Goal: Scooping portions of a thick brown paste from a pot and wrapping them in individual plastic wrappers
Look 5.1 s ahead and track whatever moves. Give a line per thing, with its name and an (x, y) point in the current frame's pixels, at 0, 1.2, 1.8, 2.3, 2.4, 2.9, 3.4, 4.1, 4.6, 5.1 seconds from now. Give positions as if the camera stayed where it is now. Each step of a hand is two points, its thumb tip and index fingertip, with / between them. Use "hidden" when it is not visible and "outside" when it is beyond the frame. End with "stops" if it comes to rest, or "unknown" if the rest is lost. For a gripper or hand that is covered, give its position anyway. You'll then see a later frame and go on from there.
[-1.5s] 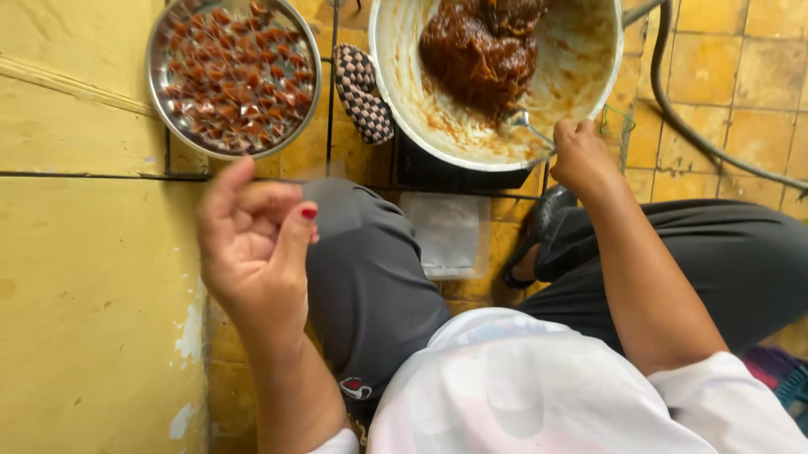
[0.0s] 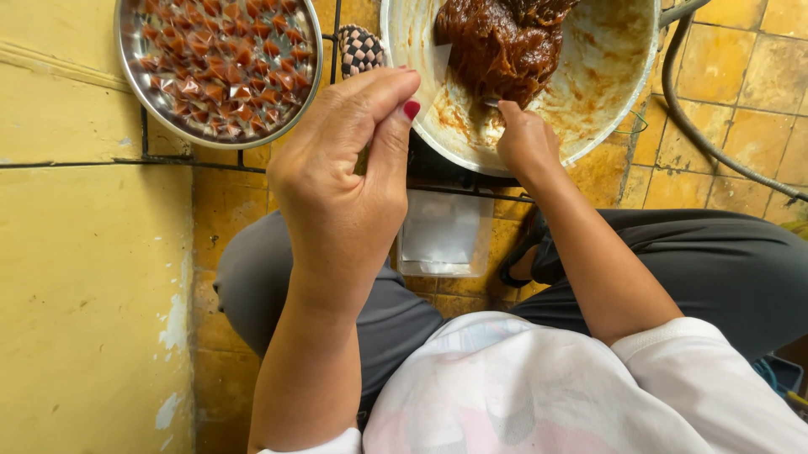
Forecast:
metal spoon: (501, 107) (497, 112) (504, 107) (507, 110) (507, 111) (483, 102) (494, 112) (492, 113) (499, 102) (498, 114)
small clear plastic wrapper: (425, 73) (444, 68) (432, 75) (423, 78) (423, 77) (418, 73) (412, 66) (416, 66) hidden hidden
small dollop of brown paste: hidden hidden hidden hidden hidden hidden (461, 122) (475, 129) (469, 112) (471, 133)
left hand: (401, 97)/(414, 81) (416, 93)/(433, 78) (407, 98)/(419, 84) (400, 101)/(409, 83) (396, 101)/(409, 85) (394, 101)/(412, 82) (372, 101)/(401, 78) (381, 104)/(409, 71) (362, 104)/(391, 76) (372, 106)/(397, 80)
right hand: (526, 139)/(502, 101) (522, 147)/(498, 110) (533, 133)/(507, 107) (530, 122)/(511, 112) (532, 123)/(511, 111) (514, 117)/(488, 98) (528, 130)/(499, 117) (507, 126)/(495, 120) (525, 113)/(520, 128) (524, 122)/(507, 127)

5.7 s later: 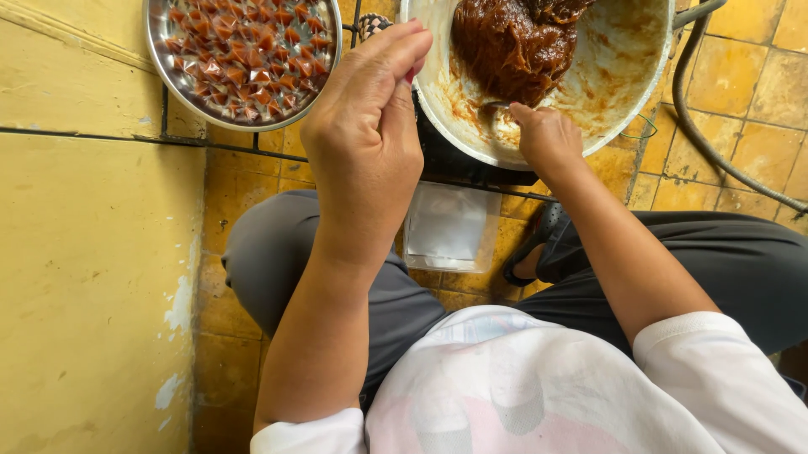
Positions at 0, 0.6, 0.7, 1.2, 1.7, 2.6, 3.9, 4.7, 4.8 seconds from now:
metal spoon: (504, 107) (511, 115) (517, 113) (608, 81) (581, 115) (563, 135) (566, 125) hidden hidden
small clear plastic wrapper: hidden hidden hidden (508, 69) (545, 89) (521, 105) (522, 86) (550, 153) (553, 153)
small dollop of brown paste: (486, 111) (494, 119) (506, 108) hidden hidden hidden hidden hidden hidden
left hand: (400, 67)/(431, 38) (418, 64)/(439, 33) (417, 67)/(435, 35) (489, 105)/(498, 47) (535, 133)/(530, 46) (519, 135)/(499, 66) (487, 100)/(479, 62) (530, 135)/(532, 129) (534, 136)/(536, 130)
right hand: (535, 126)/(513, 105) (532, 129)/(523, 142) (534, 123)/(520, 120) (614, 135)/(618, 80) (591, 151)/(601, 109) (567, 149)/(577, 115) (568, 141)/(571, 133) (590, 160)/(568, 134) (598, 160)/(574, 137)

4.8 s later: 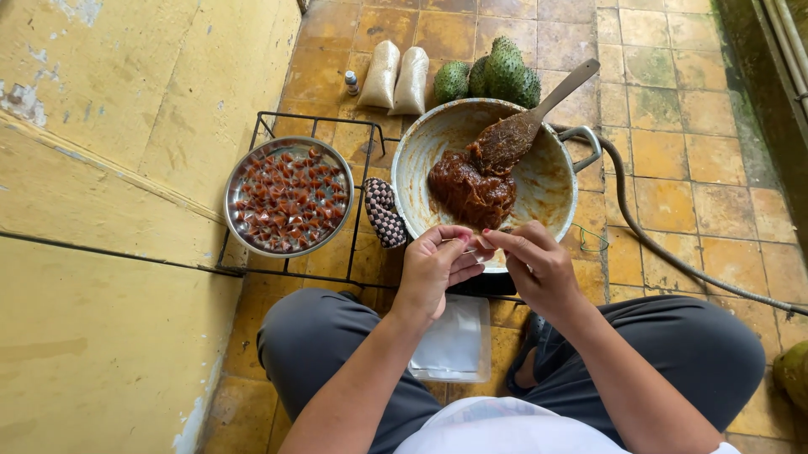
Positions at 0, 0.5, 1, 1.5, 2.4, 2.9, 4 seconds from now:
small clear plastic wrapper: (480, 245) (489, 249) (497, 248) (493, 246) (490, 254) (487, 247) (508, 230)
left hand: (467, 236)/(469, 233) (488, 254)/(488, 231) (489, 257)/(488, 235) (490, 253)/(491, 237) (480, 243)/(491, 230) (473, 234)/(480, 230) (502, 248)/(500, 233)
right hand: (508, 246)/(484, 231) (512, 269)/(515, 242) (524, 258)/(531, 234) (511, 242)/(475, 212) (510, 242)/(501, 241) (506, 241)/(503, 224) (521, 244)/(515, 228)

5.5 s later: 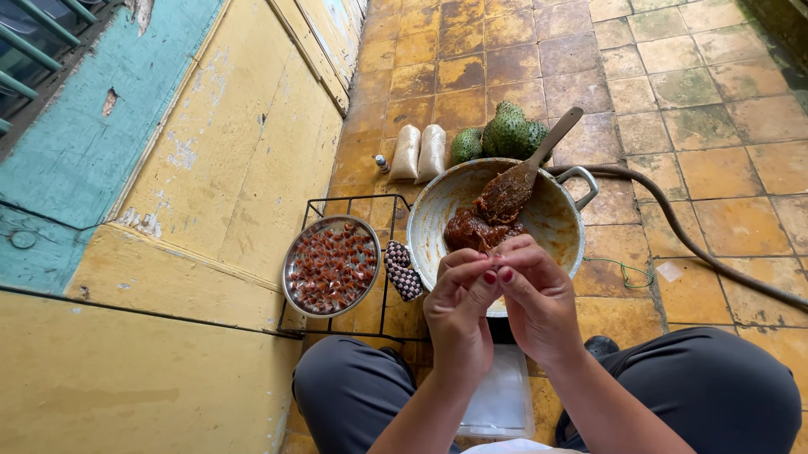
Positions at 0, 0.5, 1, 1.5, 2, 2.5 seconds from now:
small clear plastic wrapper: (494, 260) (475, 261) (470, 262) (483, 266) (493, 277) (490, 280)
left hand: (495, 280)/(490, 268) (465, 266)/(464, 249) (459, 269)/(453, 246) (477, 277)/(470, 257) (490, 297)/(487, 287) (491, 300)/(485, 295)
right hand: (504, 274)/(505, 269) (484, 260)/(478, 246) (482, 264)/(476, 263) (497, 271)/(499, 266) (505, 292)/(502, 286) (502, 295)/(500, 290)

